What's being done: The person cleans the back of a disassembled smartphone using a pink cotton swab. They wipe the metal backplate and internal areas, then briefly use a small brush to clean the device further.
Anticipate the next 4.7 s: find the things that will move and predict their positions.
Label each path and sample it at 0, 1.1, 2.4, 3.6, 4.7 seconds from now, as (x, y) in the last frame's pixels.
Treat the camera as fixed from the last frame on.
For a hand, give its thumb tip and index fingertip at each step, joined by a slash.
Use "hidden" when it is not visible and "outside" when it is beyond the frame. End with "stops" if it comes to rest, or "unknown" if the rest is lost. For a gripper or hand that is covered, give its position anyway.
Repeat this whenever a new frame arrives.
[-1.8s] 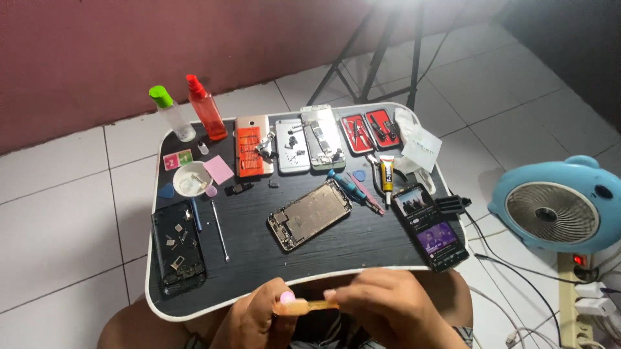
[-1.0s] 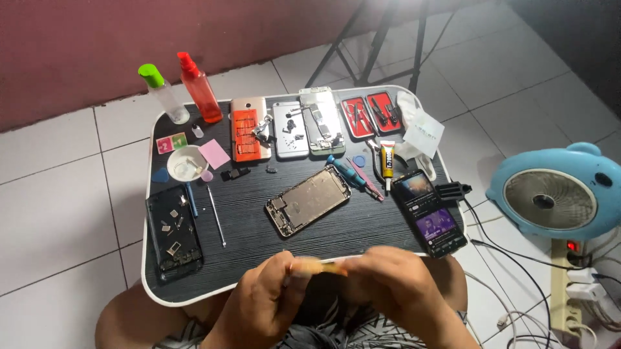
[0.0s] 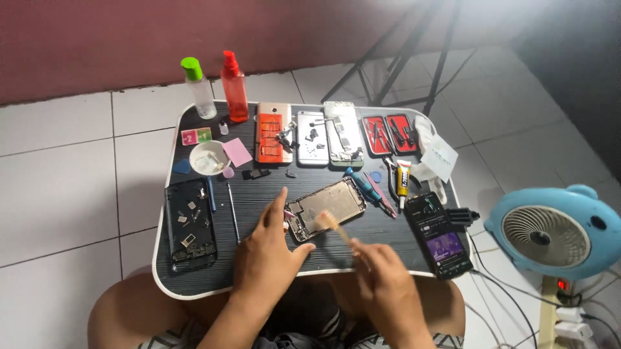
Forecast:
orange toothbrush: (346, 238) (340, 219) (379, 176) (385, 187) (385, 187)
pink pen-shaped cleaning tool: (285, 227) (280, 227) (274, 235) (395, 245) (353, 260)
left hand: (313, 247)/(284, 189) (308, 240)/(273, 184) (306, 233)/(277, 201) (305, 242)/(267, 199) (309, 240)/(283, 197)
right hand: (356, 265)/(352, 241) (347, 231)/(344, 214) (384, 183)/(382, 180) (383, 235)/(369, 225) (323, 237)/(330, 232)

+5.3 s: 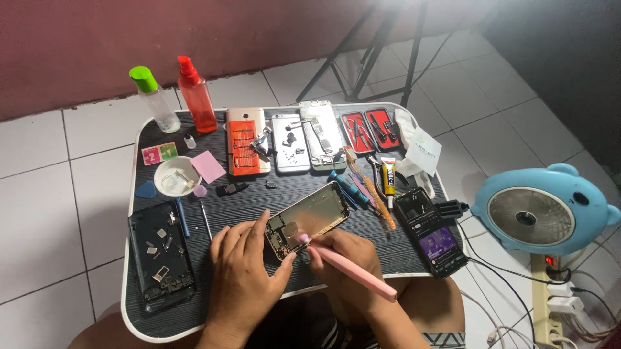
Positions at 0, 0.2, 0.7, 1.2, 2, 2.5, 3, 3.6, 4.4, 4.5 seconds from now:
pink pen-shaped cleaning tool: (349, 268) (350, 267) (350, 266) (350, 251) (345, 258) stops

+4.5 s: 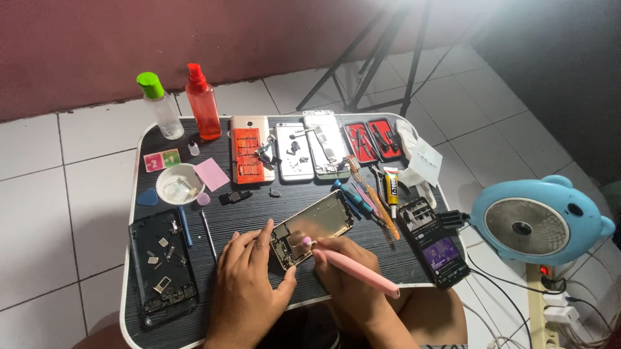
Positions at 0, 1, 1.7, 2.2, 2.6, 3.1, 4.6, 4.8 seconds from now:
pink pen-shaped cleaning tool: (351, 268) (357, 259) (347, 256) (346, 255) (353, 250) stops
right hand: (318, 256)/(321, 246) (318, 244)/(323, 242) (311, 244)/(314, 239) (311, 242)/(314, 236) (317, 239)/(319, 229) stops

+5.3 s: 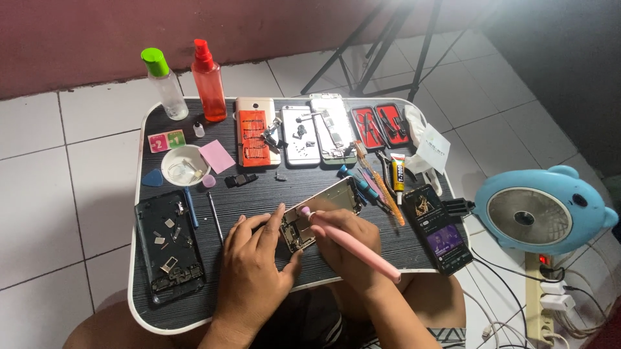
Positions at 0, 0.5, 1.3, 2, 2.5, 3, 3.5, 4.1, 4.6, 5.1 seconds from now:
pink pen-shaped cleaning tool: (352, 245) (353, 247) (346, 221) (336, 221) (335, 221) (334, 223) (338, 222) (339, 220) (339, 221) (337, 225)
opened phone with exposed metal backplate: (318, 214) (320, 215) (301, 200) stops
left hand: (300, 254)/(281, 206) (300, 253)/(282, 206) (296, 240)/(263, 203) stops
right hand: (314, 230)/(319, 220) (314, 232)/(319, 221) (305, 209)/(307, 204) (297, 211)/(298, 204) (297, 209)/(298, 205) (297, 210)/(301, 205) (301, 208)/(303, 203) (302, 210)/(307, 209) (302, 212)/(307, 212) (300, 213)/(305, 216)

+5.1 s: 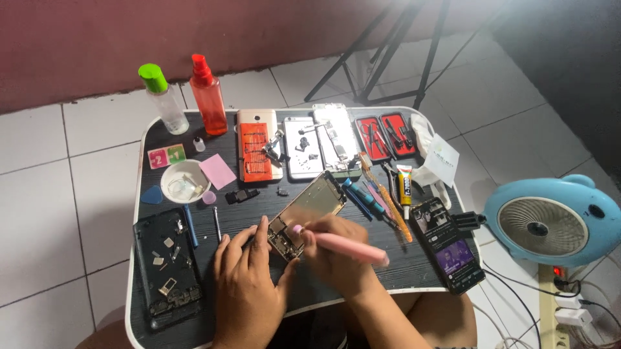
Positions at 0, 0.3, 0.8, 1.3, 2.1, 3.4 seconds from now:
pink pen-shaped cleaning tool: (342, 245) (342, 246) (346, 240) (354, 230) (349, 239) (347, 239)
right hand: (302, 233)/(308, 235) (303, 231)/(309, 232) (311, 227)/(313, 229) (312, 225)/(319, 223) (306, 226)/(314, 227) (309, 231)/(316, 232)

